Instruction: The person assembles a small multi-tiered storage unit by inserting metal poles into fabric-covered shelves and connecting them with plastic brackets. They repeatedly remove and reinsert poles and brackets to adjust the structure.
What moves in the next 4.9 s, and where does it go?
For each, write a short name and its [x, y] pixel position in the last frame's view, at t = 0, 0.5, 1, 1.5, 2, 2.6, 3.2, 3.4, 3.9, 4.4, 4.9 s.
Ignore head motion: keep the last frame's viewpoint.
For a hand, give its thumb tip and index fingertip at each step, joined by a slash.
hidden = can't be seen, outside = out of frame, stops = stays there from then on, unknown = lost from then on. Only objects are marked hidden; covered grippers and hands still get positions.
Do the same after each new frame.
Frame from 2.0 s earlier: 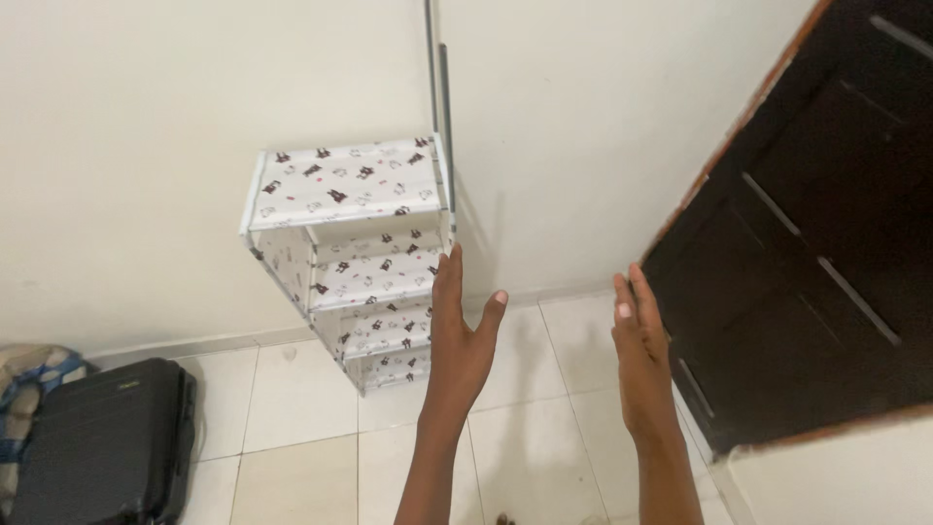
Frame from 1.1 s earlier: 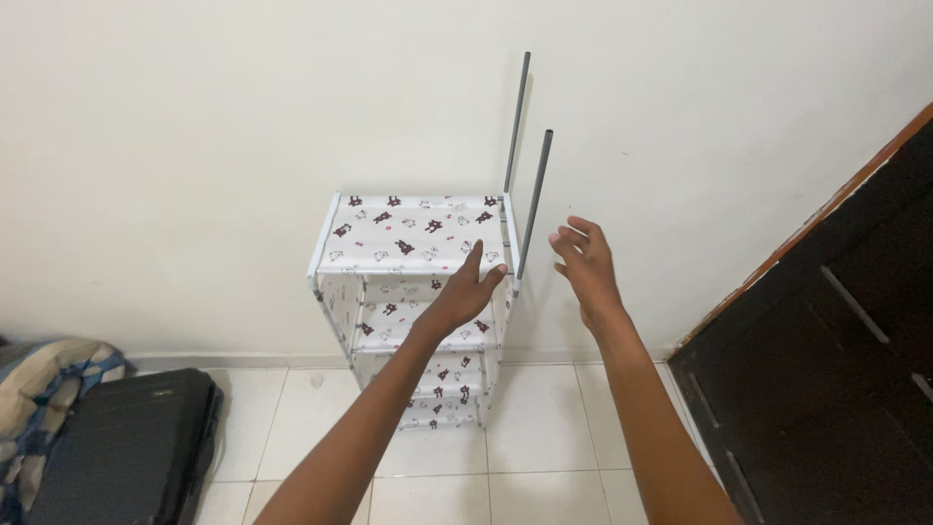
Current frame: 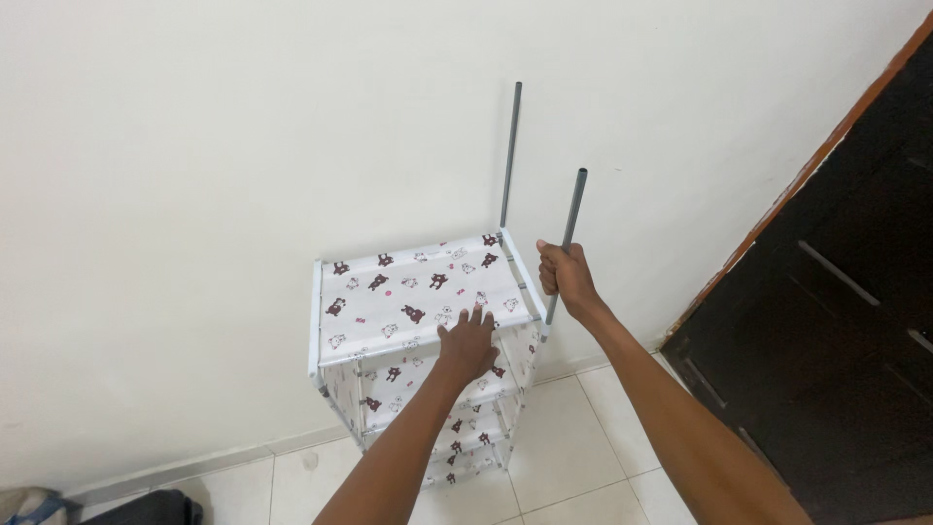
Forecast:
grey metal pole: [566, 245] [573, 251] [717, 228] [844, 436] outside outside outside outside outside outside outside
left hand: [494, 354]/[488, 314] [497, 357]/[491, 318] [527, 323]/[514, 288] [716, 376]/[707, 360] outside outside outside outside outside outside outside
right hand: [540, 243]/[565, 266] [548, 234]/[571, 266] [722, 191]/[695, 237] outside outside unknown

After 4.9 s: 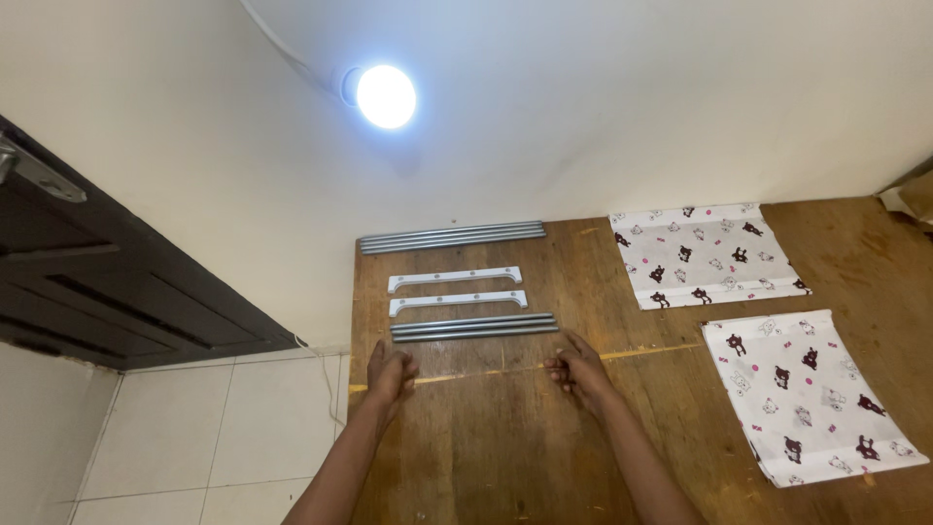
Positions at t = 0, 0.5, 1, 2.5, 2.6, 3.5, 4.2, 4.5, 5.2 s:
grey metal pole: [475, 334] [477, 327] [474, 317] [408, 517] [408, 517] hidden hidden hidden hidden
left hand: [405, 360]/[381, 345] [415, 367]/[404, 352] [404, 370]/[393, 353] outside outside unknown
right hand: [561, 352]/[569, 332] [516, 349]/[510, 332] [495, 339]/[488, 330] outside/[210, 453] outside/[132, 495] outside outside outside outside

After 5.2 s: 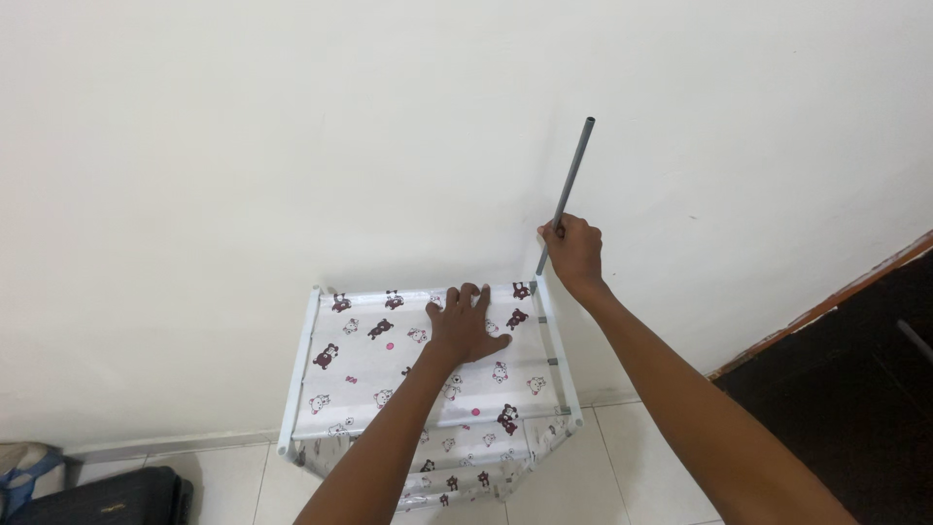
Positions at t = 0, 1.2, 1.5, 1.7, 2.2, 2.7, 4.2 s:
grey metal pole: [566, 195] [569, 206] [576, 212] [574, 207] [605, 170] [676, 253] outside
left hand: [507, 344]/[483, 290] [508, 358]/[487, 297] [508, 361]/[488, 298] [510, 360]/[490, 298] [510, 361]/[490, 297] [519, 259]/[530, 251] outside
right hand: [540, 229]/[546, 236] [543, 206]/[554, 234] [544, 201]/[560, 238] [547, 199]/[568, 227] [576, 184]/[574, 163] [649, 232]/[636, 213] unknown

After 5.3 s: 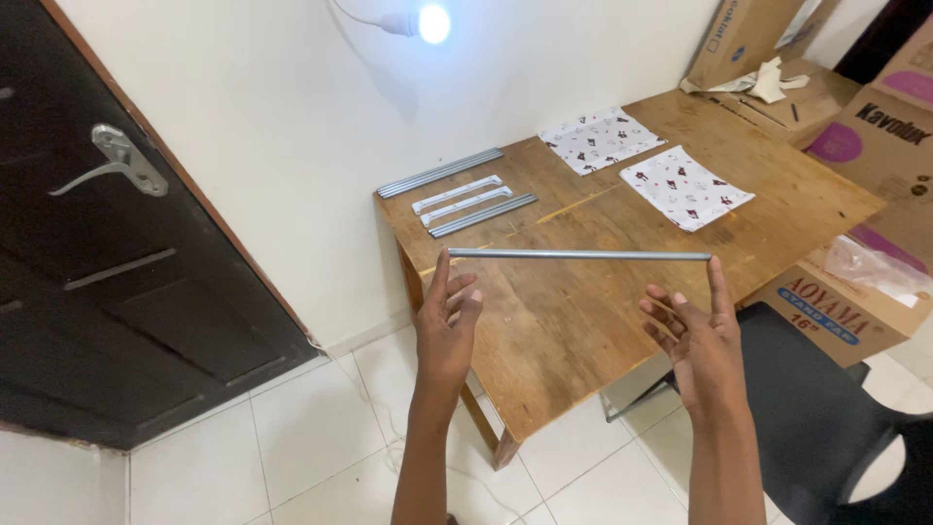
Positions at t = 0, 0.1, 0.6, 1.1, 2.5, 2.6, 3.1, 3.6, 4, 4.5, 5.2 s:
grey metal pole: [580, 254] [570, 233] [570, 176] [578, 143] [499, 193] [520, 199] [520, 199] [520, 199] [520, 199] hidden hidden
left hand: [477, 297]/[446, 253] [472, 279]/[442, 238] [474, 235]/[456, 211] [485, 218]/[465, 202] [442, 257]/[410, 257] [439, 257]/[411, 260] [459, 131]/[461, 127] [364, 233]/[317, 224] [259, 459]/[187, 464] outside unknown
right hand: [678, 299]/[715, 266] [672, 284]/[707, 249] [653, 241]/[680, 218] [643, 183]/[641, 169] [542, 228]/[540, 219] [546, 225]/[546, 218] [545, 129]/[570, 139] [464, 153]/[460, 132] [362, 284]/[340, 253] outside outside

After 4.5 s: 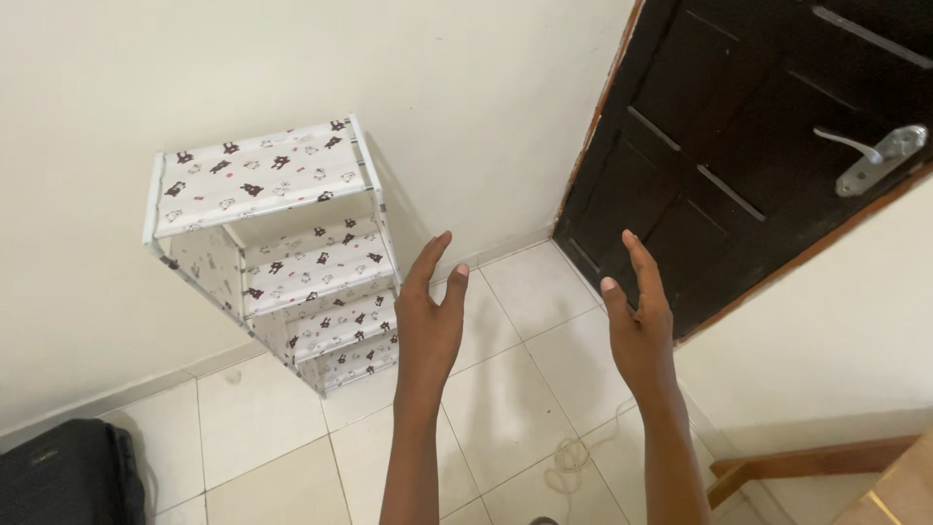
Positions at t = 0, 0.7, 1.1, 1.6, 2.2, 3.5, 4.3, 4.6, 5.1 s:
bear-print fabric shelf with white brackets: [259, 176] [259, 176] [259, 176] [259, 176] [246, 149] [217, 143] [274, 157] [264, 158] [256, 151]
left hand: [463, 265]/[448, 234] [303, 175]/[273, 160] [168, 212]/[126, 214] [162, 228]/[162, 221] [149, 222]/[158, 222] [129, 158]/[137, 155] [159, 153]/[161, 139] stops
right hand: [609, 281]/[627, 237] [428, 148]/[434, 116] [275, 150]/[271, 124] [163, 211]/[128, 204] [164, 217]/[146, 209] [146, 127]/[151, 121] [155, 150]/[179, 156] [150, 148]/[169, 157] [138, 143]/[161, 150]

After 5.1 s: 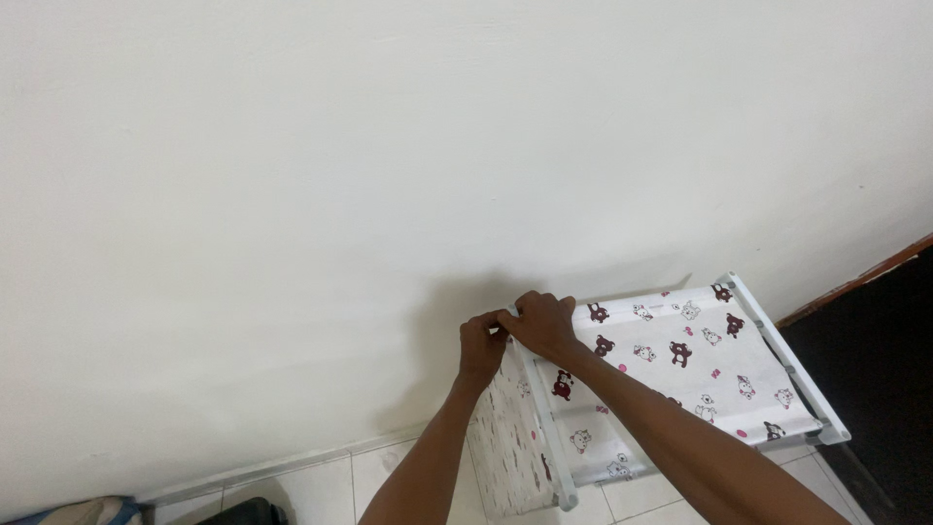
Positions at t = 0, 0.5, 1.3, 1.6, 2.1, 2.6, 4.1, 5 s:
bear-print fabric shelf with white brackets: [674, 382] [687, 375] [665, 379] [625, 362] [624, 369] [651, 369] [617, 381] [610, 381]
left hand: [507, 325]/[513, 316] [498, 318]/[504, 297] [834, 411]/[858, 381] [808, 419]/[813, 411] [776, 406]/[775, 411] [808, 382]/[805, 389] [712, 290]/[693, 290] [701, 292]/[682, 292]
right hand: [499, 314]/[520, 327] [542, 306]/[556, 290] [840, 440]/[822, 412] [793, 425]/[788, 420] [793, 430]/[795, 431] [786, 425]/[789, 424] [701, 296]/[689, 296] [704, 297]/[698, 302]

